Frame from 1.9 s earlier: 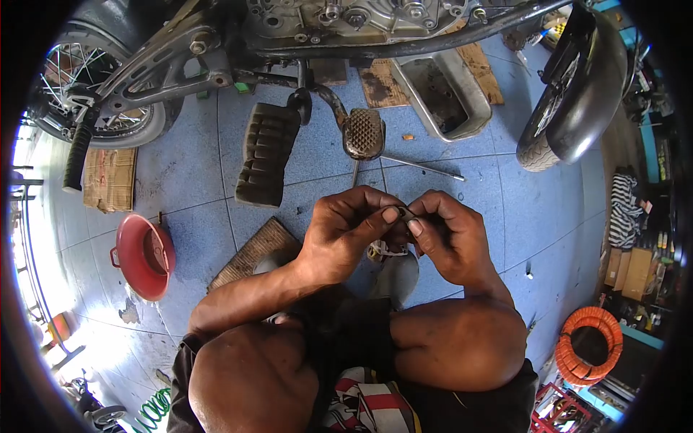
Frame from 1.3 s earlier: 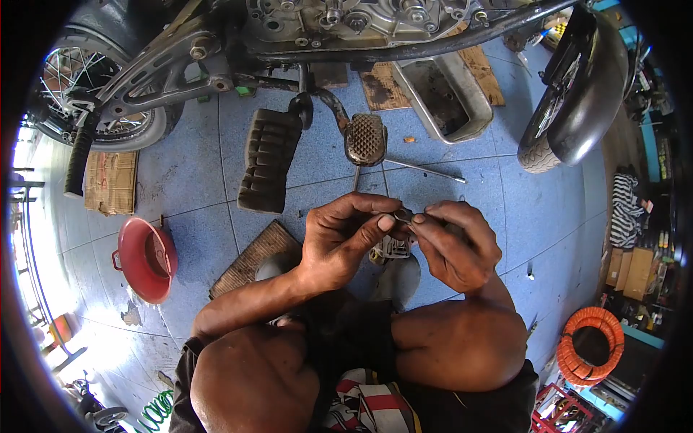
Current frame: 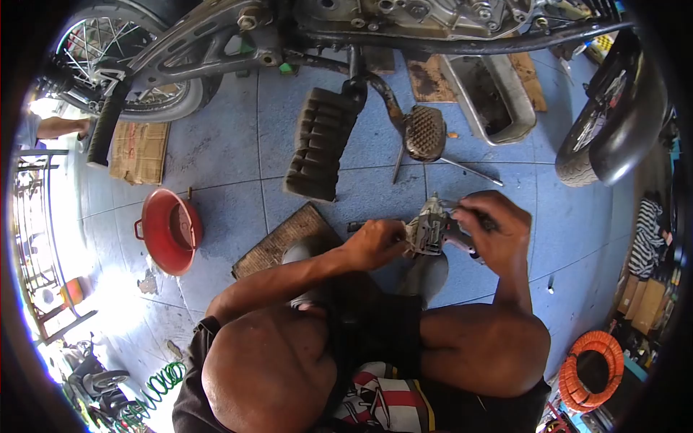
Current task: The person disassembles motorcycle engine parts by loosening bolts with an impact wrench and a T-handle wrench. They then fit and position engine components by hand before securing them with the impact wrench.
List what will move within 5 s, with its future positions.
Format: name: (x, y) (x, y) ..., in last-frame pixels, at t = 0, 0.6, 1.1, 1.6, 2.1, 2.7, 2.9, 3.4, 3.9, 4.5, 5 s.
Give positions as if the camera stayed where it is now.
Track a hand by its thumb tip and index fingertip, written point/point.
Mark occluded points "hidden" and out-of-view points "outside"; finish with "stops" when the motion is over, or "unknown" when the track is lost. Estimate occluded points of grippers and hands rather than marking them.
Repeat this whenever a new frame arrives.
small flat metal lever arm: (460, 210) (468, 192) (467, 202) (460, 219) (460, 218) outside outside outside outside stops
small steel bolt: hidden hidden (439, 210) (441, 216) (443, 218) outside outside hidden hidden hidden hidden
left hand: (408, 245)/(408, 239) (349, 209)/(356, 203) (428, 218)/(433, 205) (426, 222)/(423, 195) (430, 228)/(445, 209) outside outside outside outside outside outside
right hand: (461, 214)/(466, 201) (483, 204)/(484, 187) (480, 216)/(485, 200) (472, 234)/(479, 223) (474, 227)/(486, 206) outside outside outside outside outside outside

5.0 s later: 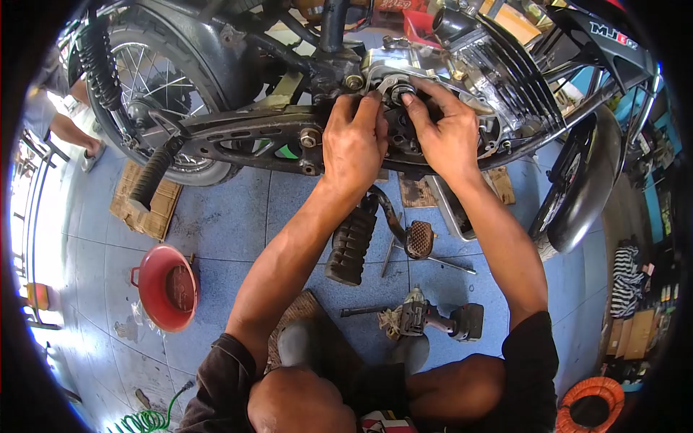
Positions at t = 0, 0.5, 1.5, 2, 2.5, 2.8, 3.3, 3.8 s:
small flat metal lever arm: (389, 84) (390, 82) (401, 87) (410, 88) (411, 89) (409, 90) hidden hidden
left hand: (377, 115)/(378, 94) (376, 114)/(377, 91) (379, 109)/(380, 87) (387, 109)/(388, 95) (382, 112)/(383, 93) (382, 113)/(376, 99) (390, 107)/(380, 90) (379, 106)/(351, 85)
right hand: (412, 98)/(415, 83) (411, 99)/(415, 81) (413, 99)/(416, 83) (416, 101)/(418, 85) (423, 98)/(420, 87) (423, 98)/(422, 85) (527, 188)/(531, 178) (425, 264)/(427, 261)

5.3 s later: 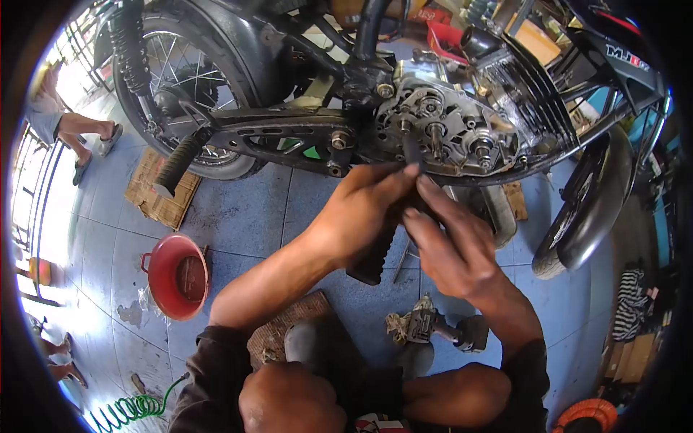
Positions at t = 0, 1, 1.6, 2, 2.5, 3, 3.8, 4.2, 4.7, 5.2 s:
long black socket: (413, 155) (406, 121) (406, 138) (405, 140) (401, 126) (405, 129) (407, 131) (408, 133) (407, 138) hidden
left hand: (409, 173)/(418, 185) (390, 125)/(408, 132) (398, 127)/(413, 140) (395, 121)/(408, 137) (393, 123)/(411, 137) (400, 136)/(408, 142) (391, 128)/(407, 139) (395, 128)/(417, 141) (401, 131)/(414, 135) (396, 133)/(404, 138)
right hand: (427, 224)/(421, 204) (395, 180)/(400, 149) (399, 187)/(408, 165) (415, 184)/(411, 155) (390, 189)/(388, 161) (388, 185)/(400, 170) (406, 181)/(416, 161) (409, 182)/(416, 164) (398, 180)/(418, 157) (426, 179)/(429, 148)

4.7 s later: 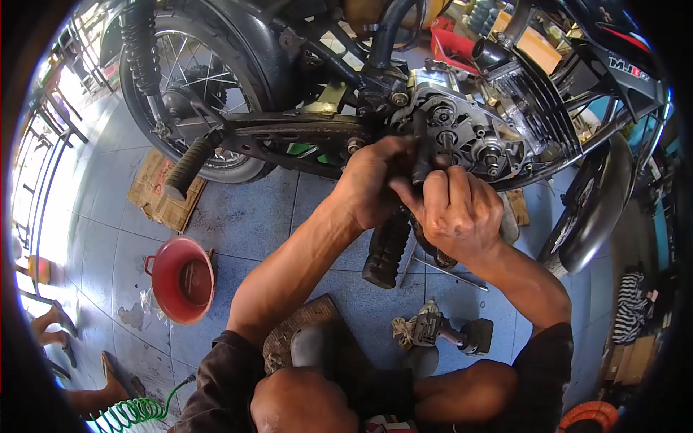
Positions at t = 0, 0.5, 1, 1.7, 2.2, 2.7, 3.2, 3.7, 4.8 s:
long black socket: (421, 146) hidden hidden (429, 141) (410, 159) (402, 150) (414, 159) (414, 146) (427, 159)
left hand: (419, 140)/(430, 144) (412, 141)/(418, 146) (406, 161)/(420, 162) (411, 139)/(435, 143) (403, 176)/(415, 187) (407, 175)/(412, 179) (416, 179)/(419, 187) (405, 144)/(422, 151) (435, 132)/(433, 151)
right hand: (415, 187)/(435, 165) (439, 185)/(443, 156) (429, 176)/(425, 147) (417, 196)/(422, 181) (450, 237)/(461, 205) (446, 158)/(457, 107) (442, 152)/(454, 107) (476, 194)/(483, 165) (443, 344)/(449, 317)

